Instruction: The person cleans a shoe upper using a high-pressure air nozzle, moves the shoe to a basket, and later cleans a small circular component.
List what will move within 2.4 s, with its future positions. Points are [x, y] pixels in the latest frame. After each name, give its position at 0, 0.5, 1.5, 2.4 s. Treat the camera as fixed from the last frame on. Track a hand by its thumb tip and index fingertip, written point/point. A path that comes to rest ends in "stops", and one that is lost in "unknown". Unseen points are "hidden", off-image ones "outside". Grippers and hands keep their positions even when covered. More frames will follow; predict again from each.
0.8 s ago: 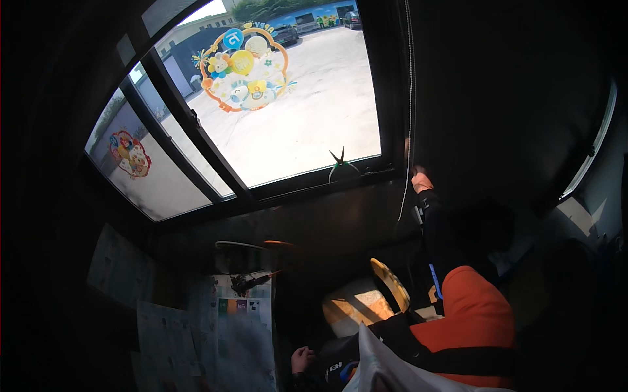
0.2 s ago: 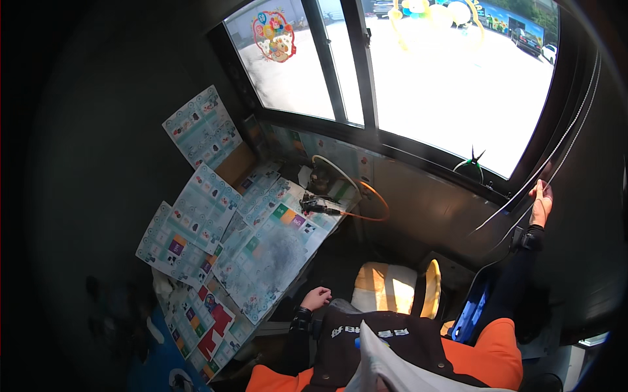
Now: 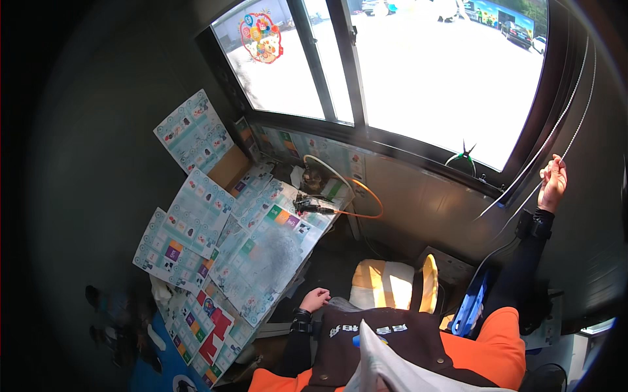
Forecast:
white beaded blind cord: [562, 157] [564, 161] [549, 180] [523, 211]
left hand: [329, 293]/[329, 293] [332, 291]/[333, 291] [330, 296]/[330, 297] [356, 261]/[356, 260]
right hand: [557, 160]/[553, 154] [559, 167]/[553, 167] [515, 221]/[511, 224] [486, 278]/[492, 272]

